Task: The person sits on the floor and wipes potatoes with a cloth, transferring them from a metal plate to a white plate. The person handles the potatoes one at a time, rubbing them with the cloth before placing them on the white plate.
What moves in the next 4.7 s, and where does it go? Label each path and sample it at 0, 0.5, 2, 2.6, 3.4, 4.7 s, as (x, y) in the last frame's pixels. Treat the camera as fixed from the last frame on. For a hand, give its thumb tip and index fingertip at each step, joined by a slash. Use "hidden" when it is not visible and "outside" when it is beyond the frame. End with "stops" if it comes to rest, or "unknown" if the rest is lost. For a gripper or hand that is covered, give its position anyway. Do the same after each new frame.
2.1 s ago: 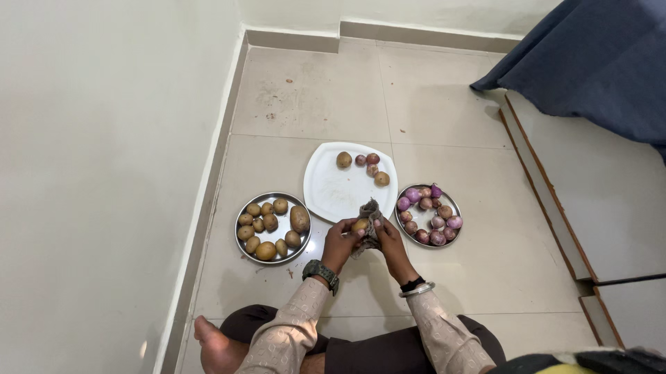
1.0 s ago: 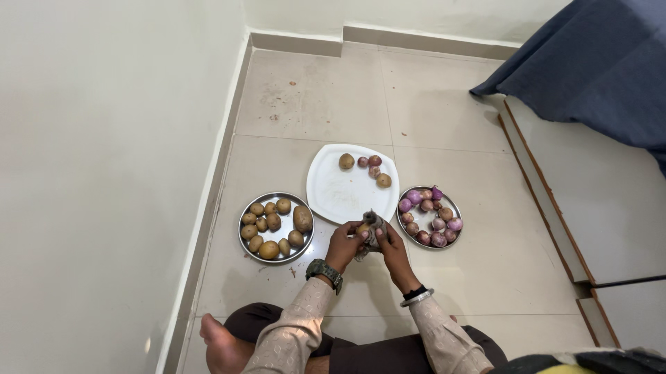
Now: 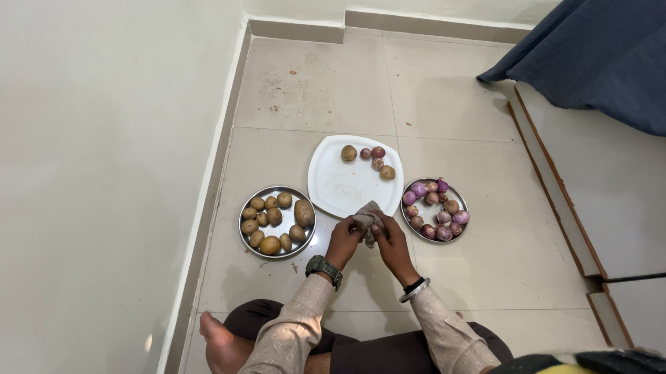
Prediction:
brown potato: hidden hidden (373, 228) (357, 214) (376, 232) (355, 218)
grey cloth: (367, 218) (360, 219) (382, 221) (371, 217) (378, 217) (370, 217)
left hand: (363, 228)/(365, 220) (355, 224)/(355, 213) (378, 236)/(372, 216) (356, 218)/(358, 207) (380, 239)/(377, 220) (361, 220)/(353, 212)
right hand: (374, 227)/(373, 212) (368, 231)/(368, 215) (393, 218)/(381, 216) (379, 222)/(375, 218) (387, 221)/(378, 217) (378, 224)/(368, 217)

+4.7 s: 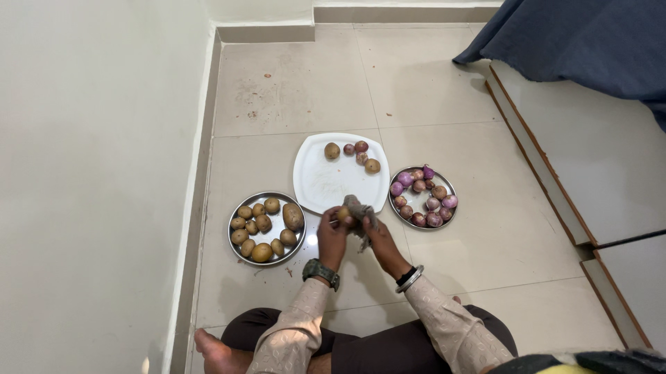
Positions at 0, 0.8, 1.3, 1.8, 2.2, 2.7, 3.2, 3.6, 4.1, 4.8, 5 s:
brown potato: (343, 215) (345, 219) (339, 213) (336, 211) (346, 213) (352, 217) (355, 221) (351, 220) (340, 203) (334, 212) (355, 224)
grey cloth: (358, 213) (360, 214) (356, 218) (352, 215) (356, 209) (356, 207) (357, 207) (358, 211) (351, 199) (350, 216) (360, 211)
left hand: (350, 217)/(341, 209) (352, 219)/(345, 214) (343, 213)/(337, 210) (339, 210)/(334, 207) (351, 216)/(347, 209) (356, 217)/(350, 210) (359, 222)/(354, 215) (354, 218)/(354, 214) (342, 202)/(341, 195) (337, 213)/(334, 207) (356, 224)/(353, 217)
right hand: (367, 219)/(356, 212) (366, 222)/(356, 213) (363, 221)/(352, 215) (358, 223)/(350, 210) (362, 216)/(354, 208) (361, 213)/(352, 209) (363, 211)/(355, 212) (361, 218)/(354, 210) (352, 206)/(347, 194) (353, 228)/(349, 212) (363, 216)/(354, 211)

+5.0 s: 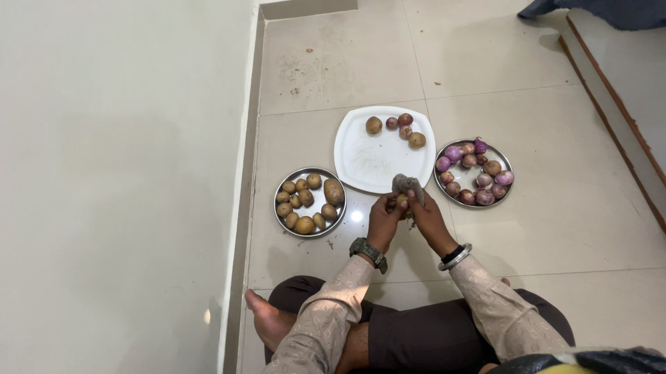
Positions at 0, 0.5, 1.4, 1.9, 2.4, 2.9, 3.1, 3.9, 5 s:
brown potato: (402, 201) (407, 205) (398, 200) (381, 189) (379, 188) (386, 193) (391, 195) (408, 205) (392, 195)
grey cloth: (407, 187) (410, 189) (404, 187) (395, 192) (397, 193) (402, 194) (395, 194) (410, 187) (432, 179)
left hand: (402, 201)/(400, 193) (406, 204)/(404, 197) (398, 197)/(396, 190) (381, 191)/(380, 183) (381, 191)/(377, 183) (386, 193)/(382, 186) (386, 197)/(385, 189) (409, 209)/(407, 197) (380, 188)/(401, 187)
right hand: (410, 192)/(401, 187) (419, 188)/(405, 190) (410, 192)/(400, 190) (394, 209)/(390, 189) (399, 203)/(395, 187) (407, 195)/(398, 189) (394, 211)/(389, 189) (418, 187)/(406, 192) (461, 181)/(434, 168)

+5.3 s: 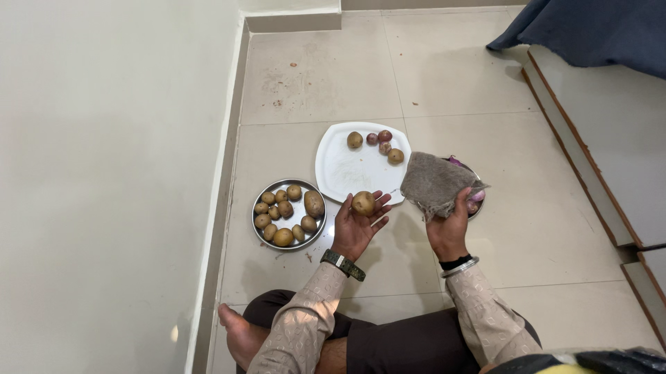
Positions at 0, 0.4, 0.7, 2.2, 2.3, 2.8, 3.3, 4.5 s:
brown potato: (363, 204) (363, 202) (364, 204) (369, 220) (361, 217) (379, 224) (370, 212) (376, 219)
grey cloth: (437, 184) (414, 192) (413, 194) (397, 206) (400, 204) (383, 210) (387, 217) (390, 214)
left hand: (350, 194)/(379, 193) (348, 193)/(379, 191) (345, 193)/(377, 197) (358, 203)/(381, 218) (349, 201)/(373, 218) (366, 211)/(388, 211) (384, 214)/(367, 204) (389, 219)/(376, 207)
right hand: (469, 189)/(446, 174) (444, 195)/(421, 183) (445, 196)/(420, 184) (409, 197)/(391, 198) (423, 195)/(401, 195) (390, 219)/(388, 196) (401, 214)/(382, 211) (402, 210)/(381, 200)

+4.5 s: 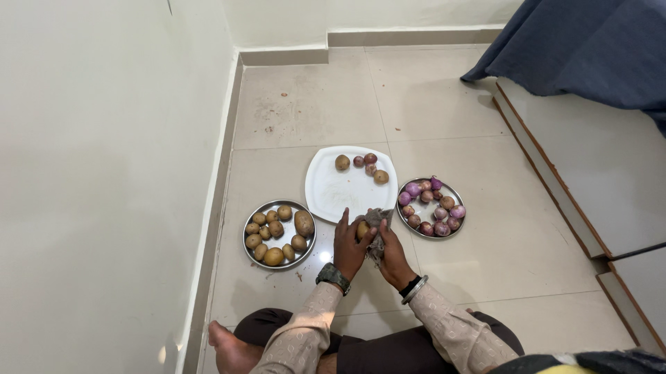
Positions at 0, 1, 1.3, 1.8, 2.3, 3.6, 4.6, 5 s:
brown potato: (363, 231) (371, 235) (388, 249) (368, 230) (378, 236) (362, 226) (362, 227) (357, 217)
grey cloth: (376, 225) (380, 222) (389, 219) (376, 223) (386, 213) (375, 227) (403, 216) (374, 221)
left hand: (375, 230)/(363, 220) (377, 238)/(372, 222) (387, 249)/(393, 237) (372, 231)/(373, 222) (372, 233)/(381, 226) (370, 239)/(364, 216) (348, 224)/(369, 214) (361, 224)/(359, 207)
right hand: (386, 221)/(368, 213) (390, 219)/(372, 219) (411, 208)/(388, 207) (381, 220)/(371, 211) (385, 216)/(383, 204) (385, 220)/(368, 219) (416, 207)/(410, 202) (382, 221)/(382, 201)

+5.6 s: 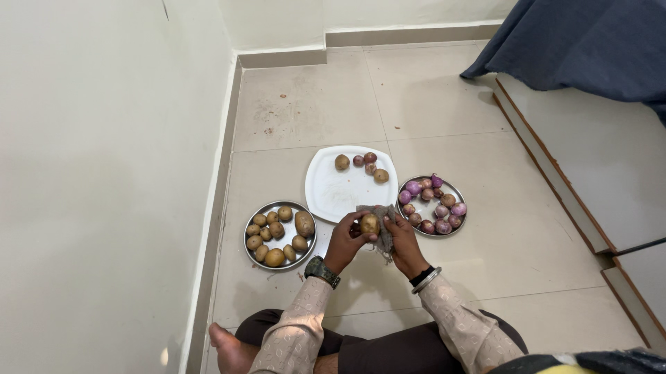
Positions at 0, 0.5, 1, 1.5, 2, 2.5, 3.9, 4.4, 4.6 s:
brown potato: (369, 224) (372, 224) (371, 226) (361, 220) (367, 220) (373, 223) (343, 219) (347, 212) (357, 214)
grey cloth: (384, 224) (384, 221) (376, 216) (369, 221) (382, 226) (388, 229) (398, 203) (378, 214) (374, 218)
left hand: (376, 236)/(369, 213) (375, 234)/(370, 213) (380, 237)/(370, 215) (367, 230)/(358, 211) (375, 233)/(366, 211) (378, 239)/(371, 212) (325, 221)/(360, 204) (334, 215)/(347, 209) (347, 216)/(360, 213)
right hand: (386, 216)/(376, 210) (386, 218)/(378, 206) (384, 220)/(380, 204) (372, 227)/(369, 209) (383, 217)/(371, 219) (392, 211)/(377, 210) (401, 210)/(409, 189) (382, 225)/(384, 200) (373, 229)/(374, 202)

